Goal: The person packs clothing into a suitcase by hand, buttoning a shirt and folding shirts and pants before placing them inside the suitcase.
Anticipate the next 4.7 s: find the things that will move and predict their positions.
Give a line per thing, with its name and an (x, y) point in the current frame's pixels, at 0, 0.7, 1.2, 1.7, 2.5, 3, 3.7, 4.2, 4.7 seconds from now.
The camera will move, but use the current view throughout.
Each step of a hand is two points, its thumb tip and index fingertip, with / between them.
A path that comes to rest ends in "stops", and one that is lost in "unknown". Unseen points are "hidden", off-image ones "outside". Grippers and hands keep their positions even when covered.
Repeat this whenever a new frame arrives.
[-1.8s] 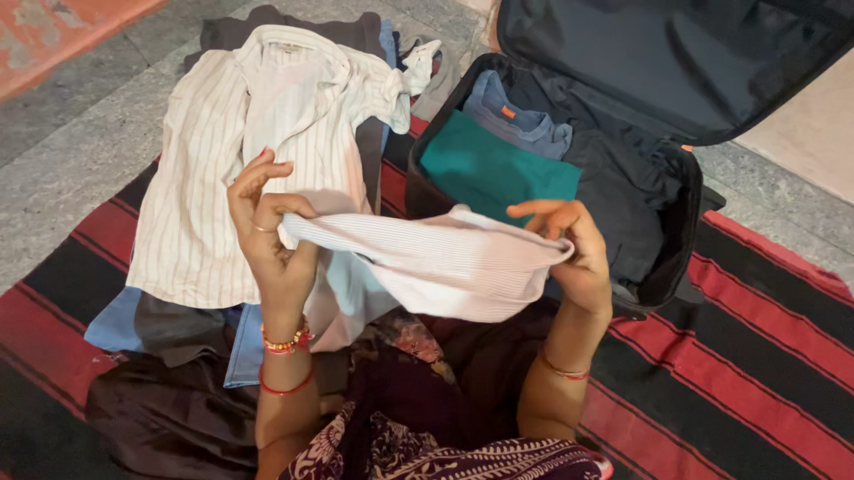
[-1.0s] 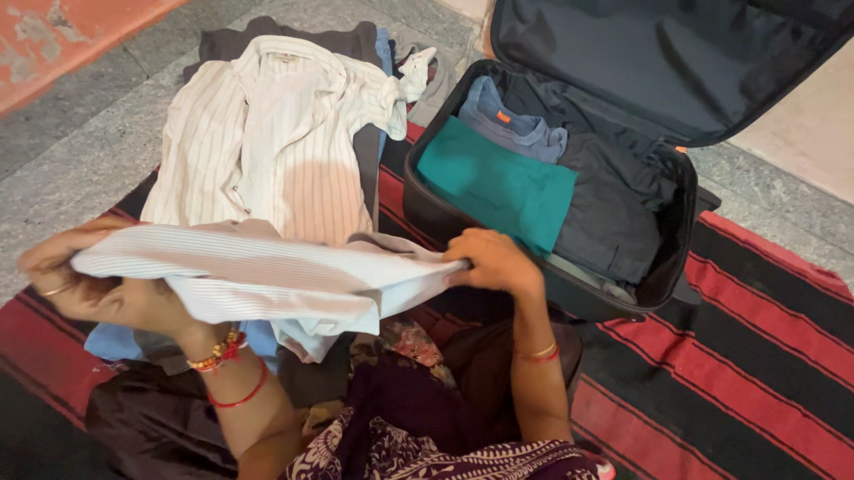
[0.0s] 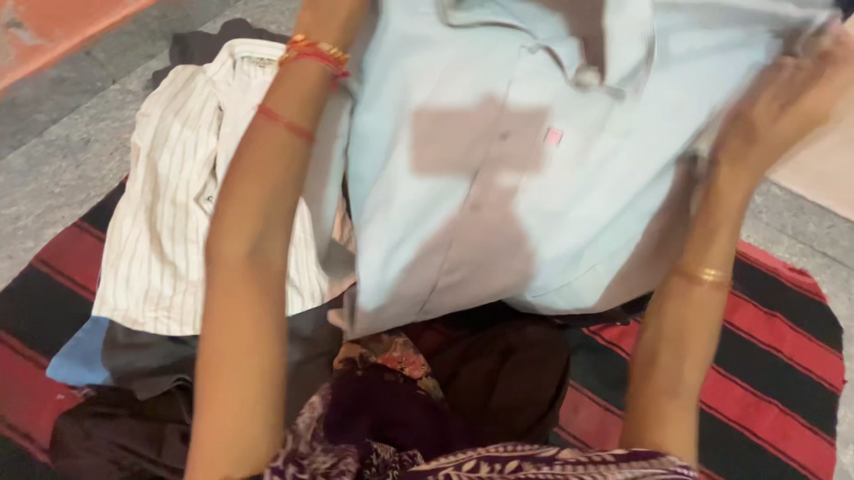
light grey button-up shirt: (514, 160) (503, 197) (496, 199) (492, 202) (468, 242) (479, 232) (480, 236) stops
left hand: (390, 35)/(382, 6) (417, 172)/(403, 144) (387, 230)/(392, 222) (394, 277)/(389, 245) (324, 242)/(314, 191) (357, 285)/(352, 262) (366, 316)/(364, 307) (414, 227)/(413, 214) (494, 179)/(497, 149)
right hand: (736, 84)/(820, 54) (579, 212)/(582, 193) (561, 287)/(590, 274) (536, 288)/(571, 282) (614, 302)/(625, 283) (507, 319)/(515, 305) (653, 330)/(671, 329) (511, 191)/(513, 180) (481, 210)/(487, 196)

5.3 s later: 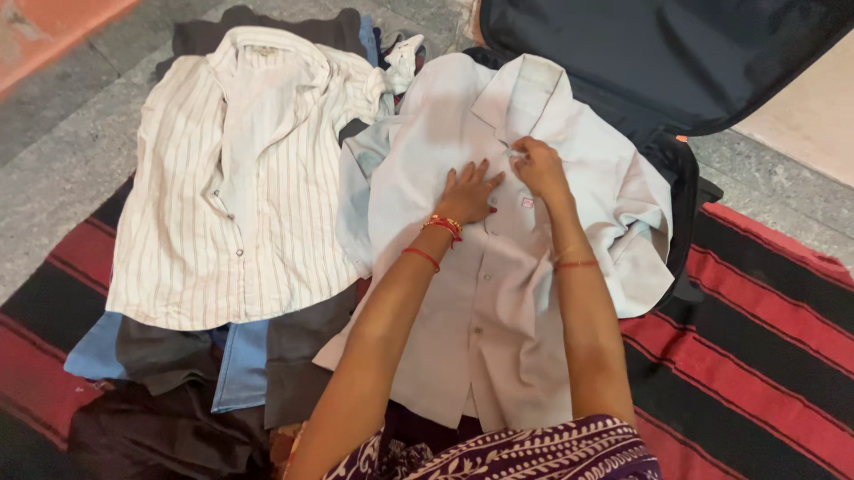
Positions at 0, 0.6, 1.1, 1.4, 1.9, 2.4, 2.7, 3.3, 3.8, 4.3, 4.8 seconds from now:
left hand: (495, 211)/(502, 173) (493, 206)/(500, 173) (492, 155)/(507, 143) (494, 160)/(496, 152) (495, 162)/(493, 155) (496, 159)/(489, 154) (494, 162)/(487, 157) (494, 166)/(487, 164) (482, 149)/(481, 155) (499, 177)/(503, 169) (505, 186)/(513, 178)
right hand: (513, 160)/(516, 144) (519, 157)/(522, 150) (511, 160)/(512, 153) (507, 153)/(509, 151) (508, 155)/(507, 152) (504, 159)/(502, 153) (495, 171)/(496, 153) (495, 176)/(496, 162) (491, 172)/(500, 165) (531, 144)/(540, 143) (536, 144)/(544, 144)

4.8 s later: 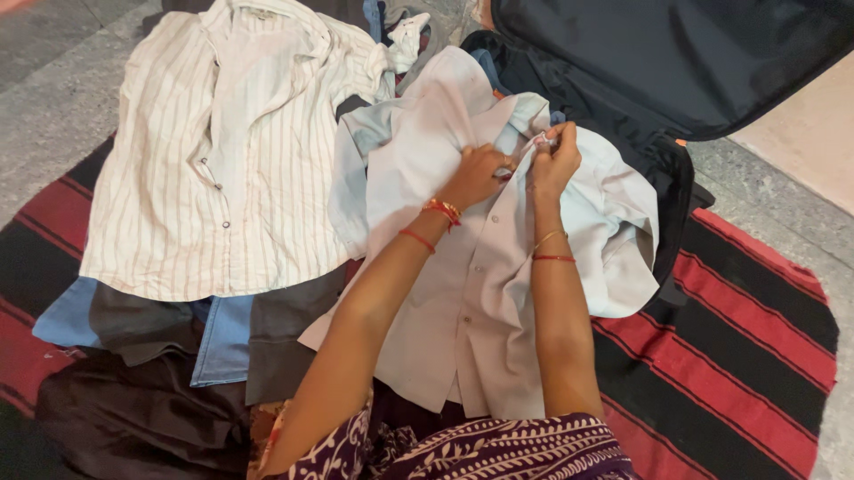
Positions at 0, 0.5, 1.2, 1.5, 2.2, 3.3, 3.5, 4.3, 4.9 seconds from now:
left hand: (505, 179)/(514, 172) (496, 172)/(498, 164) (494, 169)/(493, 164) (492, 167)/(492, 163) (493, 175)/(485, 168) (466, 161)/(479, 156) (496, 182)/(506, 181) (505, 193)/(502, 188) (505, 196)/(499, 192)
right hand: (541, 138)/(548, 139) (525, 148)/(531, 136) (503, 172)/(507, 165) (500, 170)/(502, 165) (493, 184)/(499, 173) (542, 159)/(543, 148) (542, 158)/(542, 155) (547, 157)/(547, 155) (515, 172)/(517, 164)

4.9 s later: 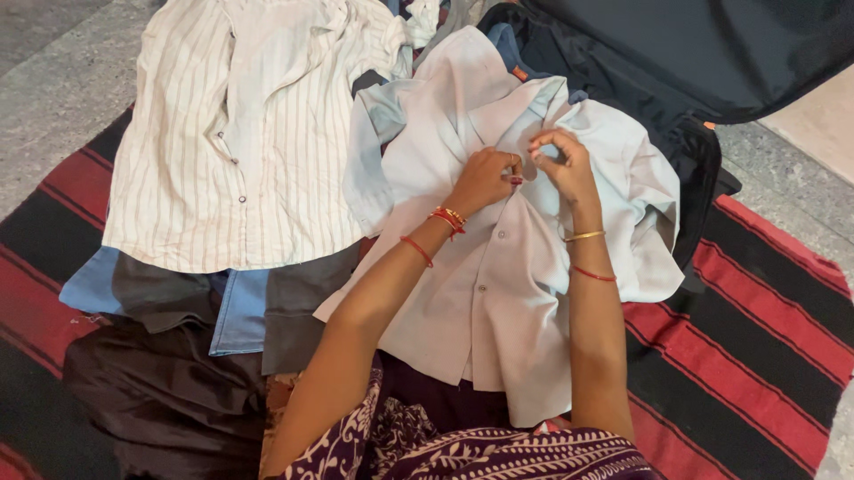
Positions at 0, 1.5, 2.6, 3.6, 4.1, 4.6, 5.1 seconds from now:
left hand: (522, 181)/(515, 177) (518, 166)/(510, 167) (514, 171)/(515, 175) (534, 190)/(533, 188) (529, 188)/(530, 178) (531, 187)/(526, 177) (527, 191)/(522, 182)
right hand: (533, 157)/(535, 149) (517, 198)/(526, 187) (544, 165)/(533, 164) (553, 173)/(556, 170) (547, 180)/(548, 179) (532, 193)/(536, 181) (527, 203)/(531, 184)

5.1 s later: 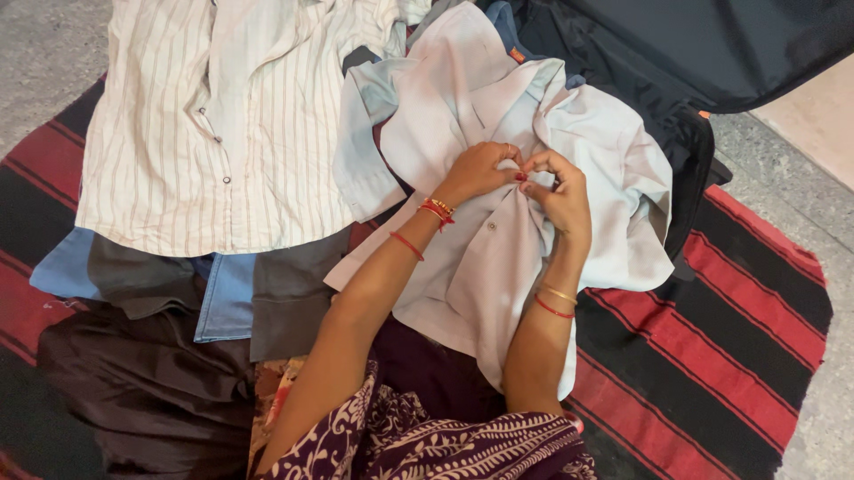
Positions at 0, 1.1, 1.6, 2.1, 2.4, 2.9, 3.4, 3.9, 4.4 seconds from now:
light grey button-up shirt: (507, 203) (507, 201) (508, 202) (514, 201) (517, 205) (519, 203) (518, 186) (510, 178) (511, 179)
left hand: (522, 179)/(517, 169) (520, 170)/(517, 170) (519, 155)/(519, 156) (496, 150)/(509, 146) (508, 192)/(521, 195) (513, 218)/(526, 201) (498, 158)/(502, 157) (490, 155)/(496, 155) (488, 165)/(497, 161)
right hand: (521, 191)/(526, 172) (521, 188)/(531, 174) (516, 190)/(524, 181) (577, 177)/(588, 170) (580, 172)/(590, 169) (583, 166)/(594, 165) (587, 151)/(596, 138) (545, 159)/(548, 144) (509, 169)/(512, 168)

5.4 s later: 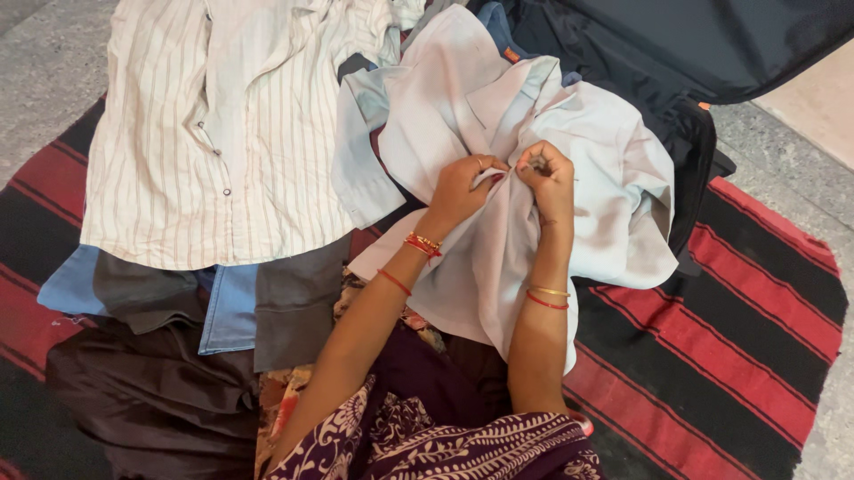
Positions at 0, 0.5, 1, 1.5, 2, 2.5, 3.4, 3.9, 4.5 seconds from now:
light grey button-up shirt: (510, 184) (508, 184) (507, 184) (505, 184) (504, 185) (505, 187) (507, 188) (508, 189) (520, 209)
right hand: (518, 170)/(523, 165) (507, 182)/(513, 171) (515, 181)/(516, 172) (518, 184)/(520, 174) (520, 180)/(520, 177) (510, 184)/(511, 177) (513, 184)/(514, 180) (514, 186)/(516, 180) (507, 205)/(516, 192)

